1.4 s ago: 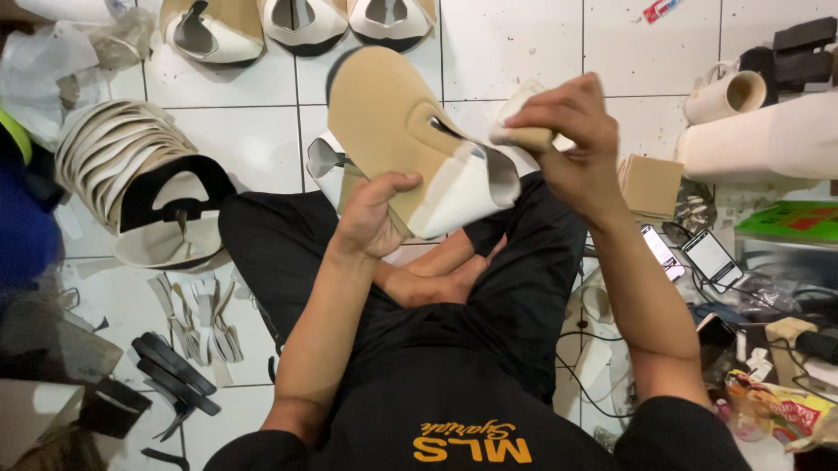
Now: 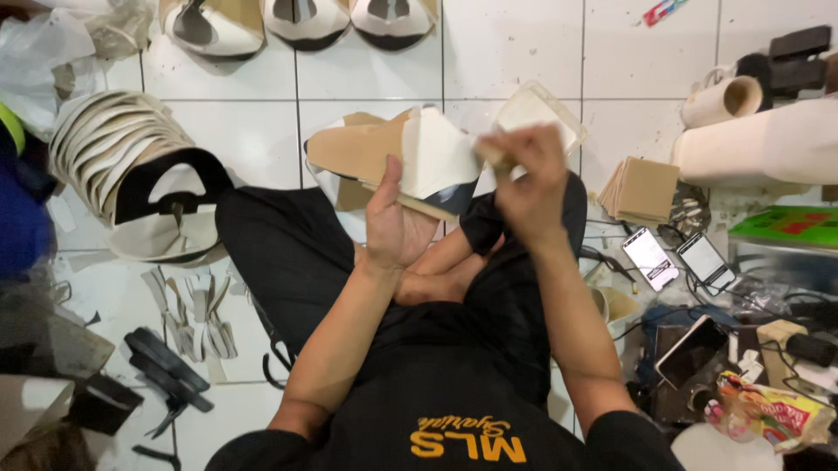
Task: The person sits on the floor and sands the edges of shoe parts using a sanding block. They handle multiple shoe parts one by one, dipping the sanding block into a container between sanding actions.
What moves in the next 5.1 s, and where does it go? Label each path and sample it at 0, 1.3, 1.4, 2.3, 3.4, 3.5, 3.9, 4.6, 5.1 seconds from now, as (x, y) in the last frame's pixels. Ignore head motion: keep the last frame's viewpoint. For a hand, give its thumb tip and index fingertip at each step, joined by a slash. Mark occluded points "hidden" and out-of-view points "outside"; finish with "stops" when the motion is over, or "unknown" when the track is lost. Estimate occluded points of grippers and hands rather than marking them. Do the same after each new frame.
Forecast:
tan, white and black shoe upper: (399, 157) (417, 146) (420, 147) (447, 158) (427, 147) (434, 152) (438, 151) (423, 157) (422, 151)
small tan sanding block: (494, 156) (537, 126) (533, 131) (502, 140) (488, 188) (506, 152) (518, 145) (498, 176) (498, 166)
left hand: (384, 158)/(434, 136) (422, 177)/(422, 151) (425, 177)/(425, 152) (447, 196)/(454, 182) (418, 171)/(425, 149) (423, 185)/(429, 163) (424, 192)/(425, 178) (421, 181)/(422, 155) (429, 184)/(426, 155)
right hand: (490, 157)/(486, 151) (531, 134)/(542, 126) (523, 145)/(535, 135) (491, 171)/(482, 150) (491, 188)/(477, 182) (507, 152)/(493, 148) (523, 148)/(504, 136) (506, 179)/(492, 168) (511, 172)/(494, 160)

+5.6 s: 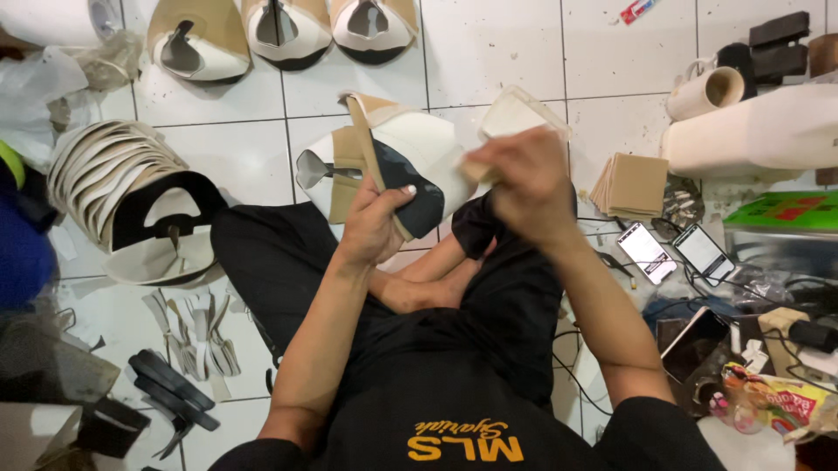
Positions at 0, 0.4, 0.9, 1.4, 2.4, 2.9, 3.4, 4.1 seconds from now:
tan, white and black shoe upper: (409, 160) (413, 158) (407, 160) (397, 160) (396, 163) (406, 164) (387, 164) (406, 167)
small tan sanding block: (481, 170) (476, 158) (461, 147) (473, 140) (467, 153) (468, 133) (450, 166) (457, 171)
left hand: (411, 197)/(405, 167) (412, 200)/(409, 169) (415, 183)/(411, 155) (366, 149)/(408, 135) (364, 147)/(414, 140) (368, 156)/(411, 154) (354, 134)/(398, 138) (372, 145)/(412, 150)
right hand: (495, 174)/(471, 164) (475, 158)/(462, 151) (467, 152)/(453, 136) (476, 145)/(468, 133) (465, 155)/(458, 143) (464, 135)/(464, 130) (440, 168)/(437, 159) (454, 168)/(448, 165)

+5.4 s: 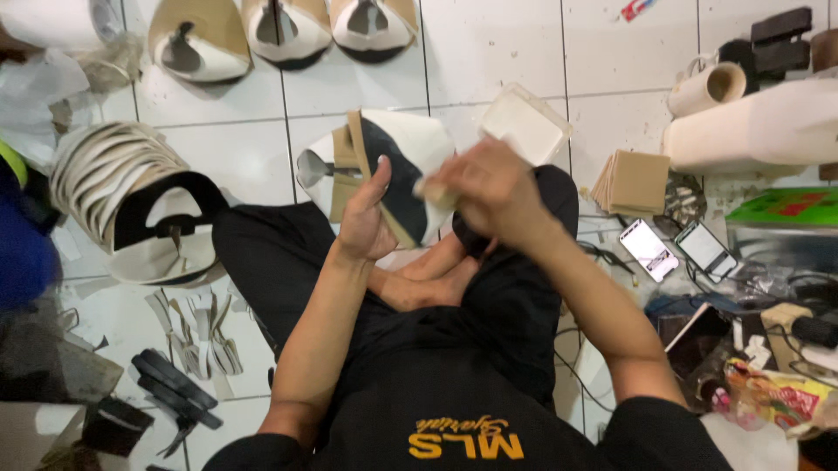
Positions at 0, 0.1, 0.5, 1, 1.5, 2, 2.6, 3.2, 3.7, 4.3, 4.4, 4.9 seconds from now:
tan, white and black shoe upper: (401, 167) (412, 173) (399, 170) (393, 157) (391, 158) (382, 129) (403, 132) (421, 140) (432, 139) (417, 126) stops
small tan sanding block: (439, 194) (471, 148) (469, 155) (445, 176) (537, 84) (516, 116) (512, 123) (514, 134) (495, 99) (461, 134) (449, 147) (421, 178)
left hand: (383, 158)/(424, 156) (388, 163)/(420, 153) (411, 191)/(406, 157) (439, 193)/(429, 165) (371, 152)/(381, 133) (381, 141)/(379, 136) (382, 141)/(400, 119) (386, 129)/(412, 121) (391, 134)/(433, 123) (372, 135)/(430, 114) (371, 137)/(430, 117) (382, 147)/(433, 128)
right hand: (453, 191)/(441, 191) (475, 149)/(465, 143) (459, 162)/(460, 148) (434, 173)/(437, 165) (527, 92)/(530, 79) (509, 121)/(519, 117) (503, 136)/(514, 129) (504, 146)/(519, 139) (480, 109)/(493, 99) (447, 146)/(465, 132) (436, 163)/(454, 144) (406, 188)/(420, 176)

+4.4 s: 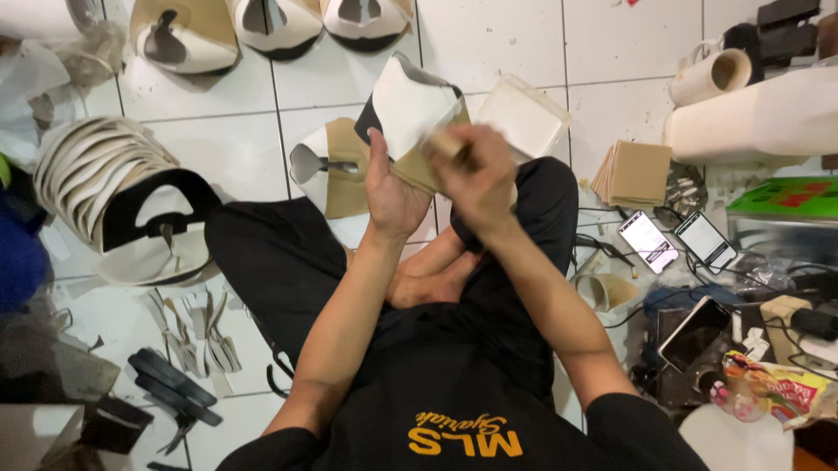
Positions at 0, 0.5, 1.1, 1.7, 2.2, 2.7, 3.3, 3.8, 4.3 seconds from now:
tan, white and black shoe upper: (412, 124) (416, 122) (414, 135) (425, 159) (414, 156) (418, 138) (410, 143) (419, 146) (415, 152)
small tan sanding block: (446, 144) (418, 177) (437, 168) (475, 139) (438, 171) (414, 187) (434, 159) (431, 162) (469, 128)
left hand: (364, 133)/(426, 112) (377, 144)/(430, 123) (374, 148)/(431, 128) (370, 150)/(418, 131) (386, 147)/(437, 139) (384, 155)/(452, 162) (394, 163)/(450, 164) (394, 167)/(445, 161) (381, 155)/(440, 149)
right hand: (433, 160)/(452, 141) (402, 188)/(417, 175) (426, 168)/(431, 158) (469, 147)/(467, 134) (439, 173)/(434, 169) (414, 191)/(406, 185) (422, 170)/(421, 157) (418, 174)/(420, 162) (455, 140)/(456, 123)

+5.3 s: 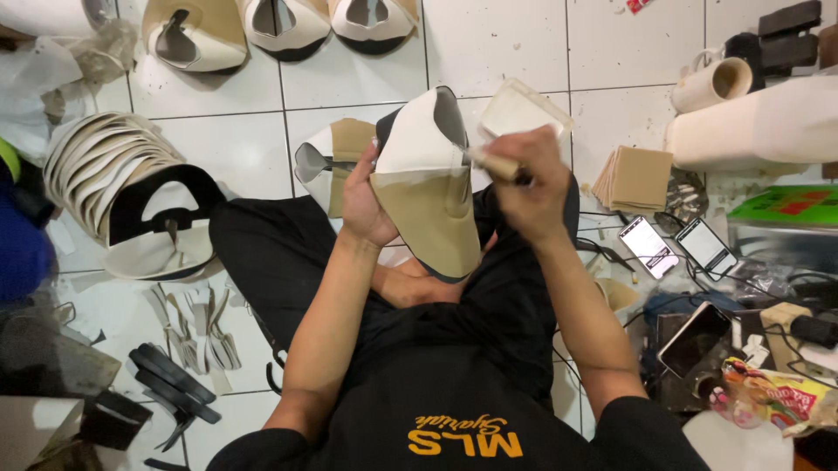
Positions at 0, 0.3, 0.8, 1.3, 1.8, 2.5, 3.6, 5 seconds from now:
tan, white and black shoe upper: (427, 177) (429, 173) (433, 163) (431, 162) (420, 149) (423, 161) (435, 162) (410, 154)
small tan sanding block: (498, 165) (451, 184) (450, 185) (449, 166) (466, 147) (495, 124) (483, 127) (491, 126)
left hand: (376, 144)/(421, 136) (389, 150)/(438, 145) (412, 154)/(458, 164) (415, 160)/(462, 161) (397, 146)/(435, 133) (391, 155)/(423, 136) (384, 153)/(421, 137) (421, 175)/(420, 144)
right hand: (479, 163)/(485, 158) (447, 186)/(442, 176) (456, 177)/(437, 180) (449, 165)/(442, 156) (461, 148)/(453, 138) (478, 130)/(483, 116) (462, 139)/(475, 123) (466, 136)/(475, 120)

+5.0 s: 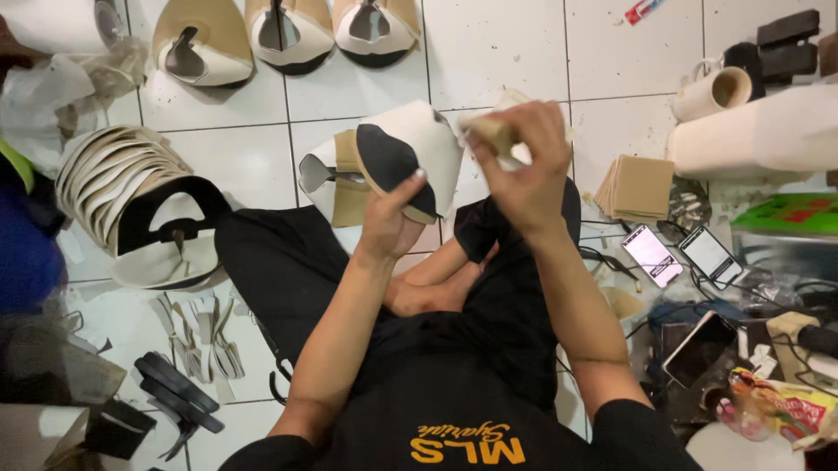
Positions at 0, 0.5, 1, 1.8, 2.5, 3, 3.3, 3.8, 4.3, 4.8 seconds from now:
tan, white and black shoe upper: (409, 160) (411, 126) (430, 79) (456, 19) stops
tan, white and black shoe upper: (333, 177) (333, 177) (333, 177) (357, 165) (334, 165) (383, 149) (394, 152) (319, 119) (305, 108) (347, 127)
small tan sanding block: (488, 132) (453, 85) (493, 94) (532, 103) (524, 107) (504, 131) (507, 128) (503, 132) (504, 133) (520, 93)
left hand: (421, 180)/(420, 149) (446, 161)/(433, 135) (353, 165)/(354, 163) (333, 163)/(327, 168) (331, 145)/(337, 156) (363, 170)/(380, 147) (360, 161)/(379, 130) (359, 144)/(354, 111) (366, 148)/(353, 115) (385, 169)/(380, 138)
right hand: (464, 141)/(472, 127) (446, 117)/(442, 107) unknown

